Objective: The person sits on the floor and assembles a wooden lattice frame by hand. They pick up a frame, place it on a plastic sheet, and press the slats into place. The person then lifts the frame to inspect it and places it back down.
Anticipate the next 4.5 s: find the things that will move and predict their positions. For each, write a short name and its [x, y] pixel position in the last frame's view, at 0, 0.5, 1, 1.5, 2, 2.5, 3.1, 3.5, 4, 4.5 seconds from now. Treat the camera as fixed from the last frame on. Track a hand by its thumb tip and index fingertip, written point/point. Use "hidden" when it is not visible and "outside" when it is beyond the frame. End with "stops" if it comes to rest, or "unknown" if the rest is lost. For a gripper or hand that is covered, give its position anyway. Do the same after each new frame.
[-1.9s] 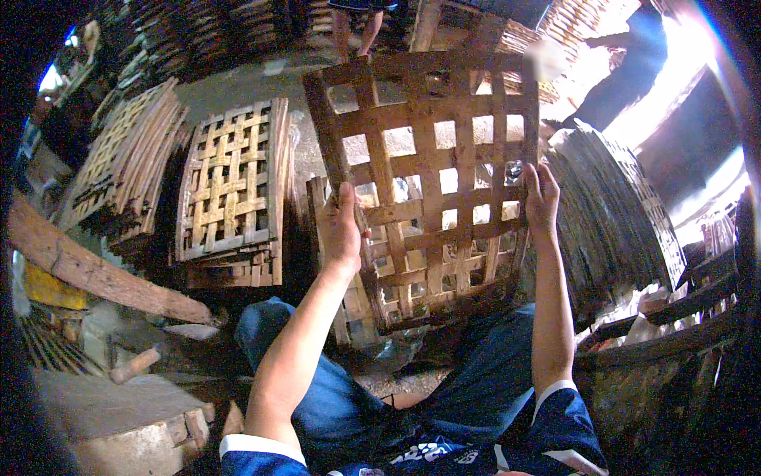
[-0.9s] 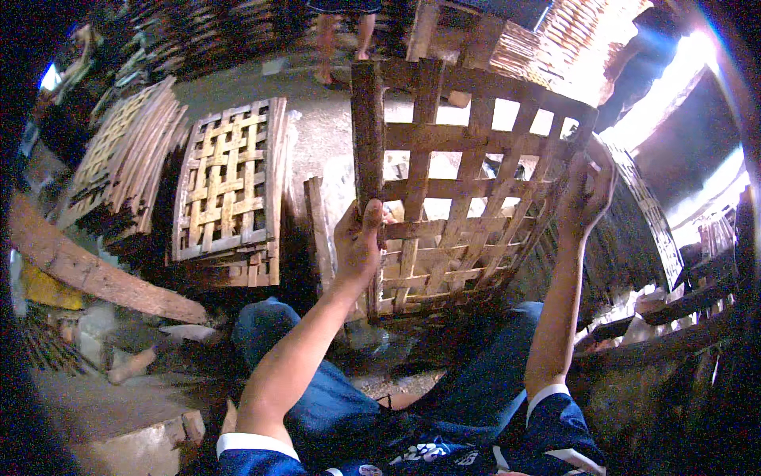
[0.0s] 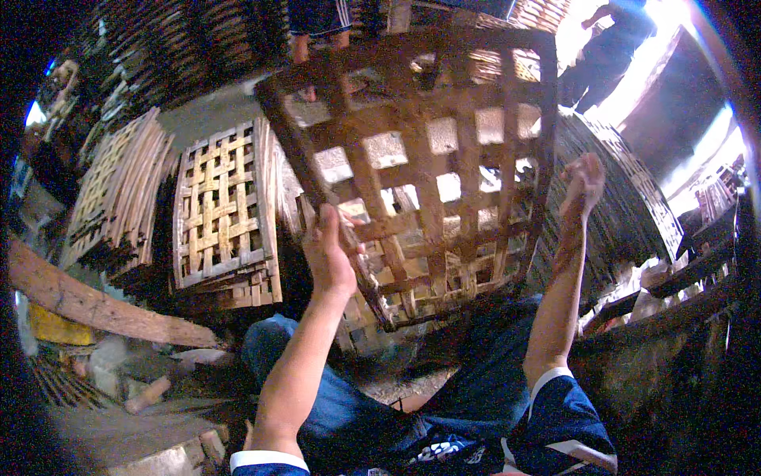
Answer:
woven bamboo lattice frame: [426, 169] [375, 197] [392, 203] [383, 185] [375, 178] [376, 178] [375, 176] [361, 178] stops
left hand: [318, 208]/[335, 218] [272, 199]/[290, 197] [318, 202]/[326, 203] [327, 205]/[337, 209] [337, 204]/[349, 216] [345, 211]/[355, 220] [336, 207]/[348, 215] [312, 205]/[329, 214] [320, 205]/[338, 215] [320, 206]/[337, 219]
right hand: [577, 162]/[574, 153] [492, 173]/[484, 189] [488, 173]/[478, 188] [491, 169]/[483, 174] [426, 190]/[433, 175] [429, 181]/[441, 176] [453, 175]/[457, 170] [444, 189]/[441, 171] [439, 190]/[437, 178] [439, 194]/[441, 185]

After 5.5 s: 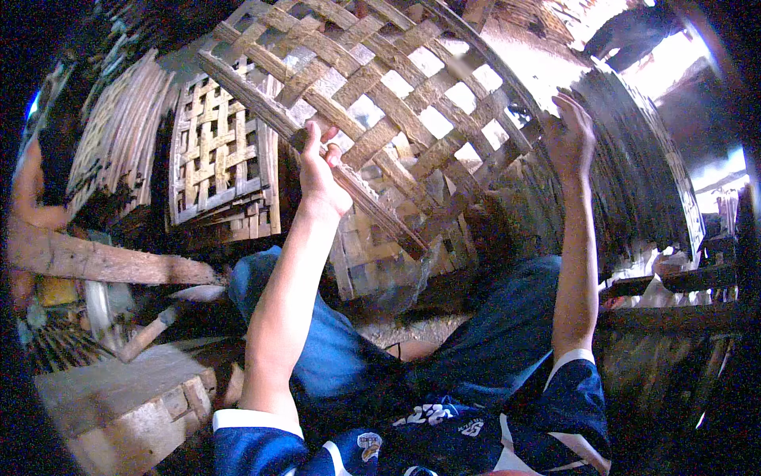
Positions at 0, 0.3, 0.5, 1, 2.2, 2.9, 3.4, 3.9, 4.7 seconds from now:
woven bamboo lattice frame: [386, 101] [394, 97] [388, 94] [376, 90] [372, 84] [381, 84] [390, 86] [379, 77] [394, 85]
left hand: [310, 121]/[336, 132] [320, 120]/[345, 129] [319, 119]/[346, 126] [310, 118]/[340, 125] [298, 116]/[322, 123] [326, 110]/[332, 112] [334, 111]/[346, 118] [314, 108]/[322, 112] [297, 105]/[335, 105]
right hand: [546, 116]/[554, 101] [428, 165]/[418, 139] [400, 191]/[391, 168] [390, 193]/[386, 183] [461, 129]/[460, 121] [371, 185]/[369, 177] [380, 184]/[385, 180] [582, 123]/[590, 120] [536, 86]/[541, 100]

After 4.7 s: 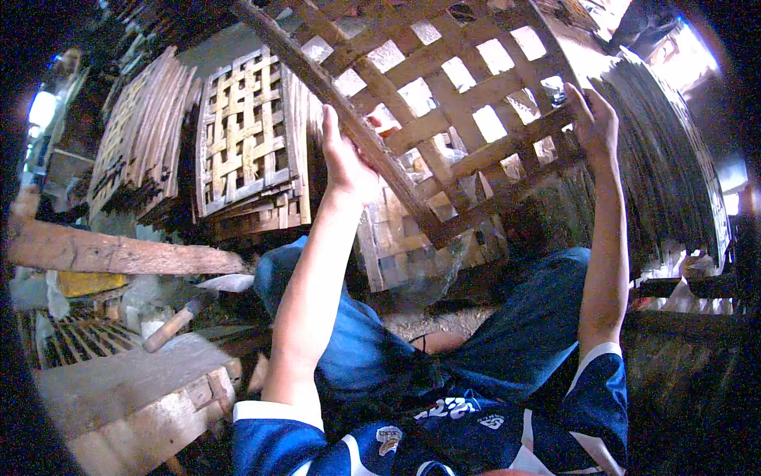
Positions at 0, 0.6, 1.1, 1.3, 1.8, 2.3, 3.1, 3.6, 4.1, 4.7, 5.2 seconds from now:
woven bamboo lattice frame: [426, 83] [398, 73] [417, 78] [410, 73] [411, 66] [403, 64] [402, 76] [374, 79] [383, 83] [403, 71] [409, 62]
left hand: [327, 106]/[366, 104] [293, 117]/[328, 120] [311, 114]/[341, 119] [312, 114]/[342, 119] [319, 110]/[347, 117] [309, 108]/[341, 115] [299, 109]/[328, 117] [257, 127]/[291, 118] [266, 128]/[304, 120] [293, 114]/[326, 114] [316, 105]/[342, 110]
right hand: [568, 87]/[572, 100] [548, 90]/[557, 75] [404, 174]/[406, 159] [400, 173]/[401, 166] [404, 160]/[406, 163] [413, 156]/[409, 155] [455, 173]/[447, 160] [621, 123]/[627, 119] [604, 94]/[609, 91] [403, 168]/[405, 151] [393, 151]/[395, 161]

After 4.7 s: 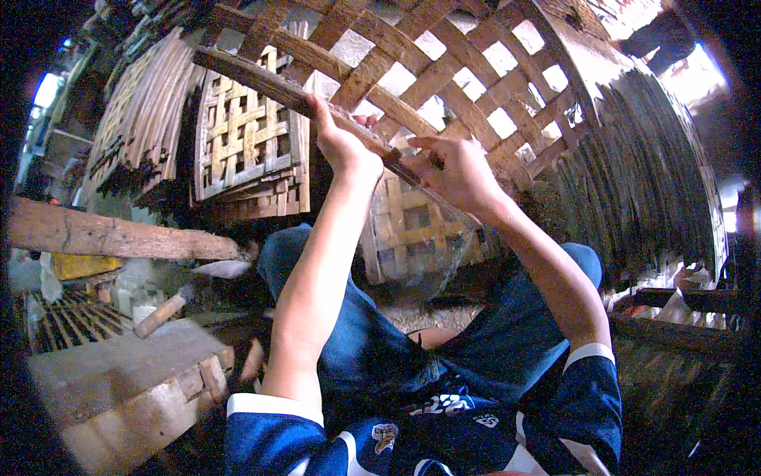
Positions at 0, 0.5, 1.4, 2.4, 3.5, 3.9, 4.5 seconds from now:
woven bamboo lattice frame: [422, 65] [429, 57] [424, 66] [403, 40] [500, 70] [486, 114] [483, 134]
left hand: [307, 98]/[339, 101] [332, 91]/[356, 99] [329, 91]/[347, 102] [358, 91]/[368, 80] [351, 86]/[355, 95] [428, 120]/[430, 127] [409, 143]/[416, 146]
right hand: [415, 162]/[417, 145] [405, 145]/[406, 154] [593, 109]/[606, 98] [496, 140]/[501, 126] [619, 93]/[607, 86] [566, 107]/[576, 100] [577, 129]/[590, 114]

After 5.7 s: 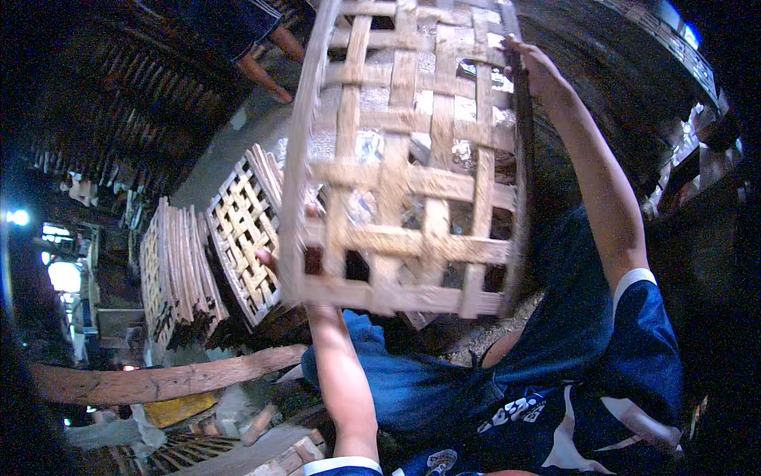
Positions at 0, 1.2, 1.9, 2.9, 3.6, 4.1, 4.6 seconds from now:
woven bamboo lattice frame: [410, 149] [424, 136] [412, 153] [396, 156] [398, 160] [394, 155] [402, 165]
left hand: [258, 253]/[304, 204] [324, 212]/[350, 219] [312, 235]/[330, 234] [304, 238]/[317, 245] [304, 239]/[315, 240] [310, 238]/[320, 236] [324, 232]/[330, 233]
right hand: [511, 36]/[501, 44] [407, 228]/[363, 202] [424, 139]/[404, 100] [462, 68]/[454, 51] [476, 64]/[472, 47] [464, 71]/[461, 53] [472, 70]/[468, 59]

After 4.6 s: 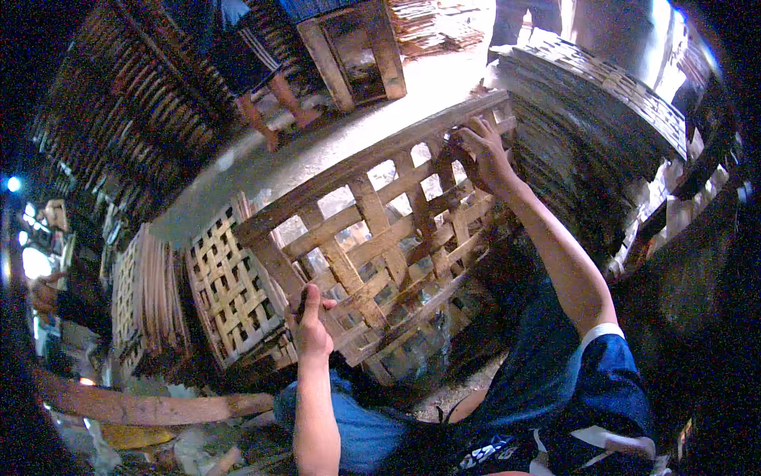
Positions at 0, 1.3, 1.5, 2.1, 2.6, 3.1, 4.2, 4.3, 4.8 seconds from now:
woven bamboo lattice frame: [386, 232] [390, 236] [393, 236] [392, 227] [396, 238] [340, 246] [340, 145] [345, 133] [280, 303]
left hand: [309, 288]/[313, 289] [321, 282]/[330, 286] [325, 283]/[334, 289] [339, 277]/[343, 274] [325, 287]/[334, 287] [274, 301]/[283, 301] [320, 263]/[343, 257] [327, 253]/[346, 249] [262, 273]/[285, 248]
right hand: [456, 147]/[454, 137] [456, 139]/[460, 129] [461, 136]/[462, 129] [458, 124]/[459, 119] [496, 114]/[500, 115] [489, 124]/[490, 111] [401, 193]/[386, 169] [421, 184]/[406, 158] [386, 335]/[348, 333]

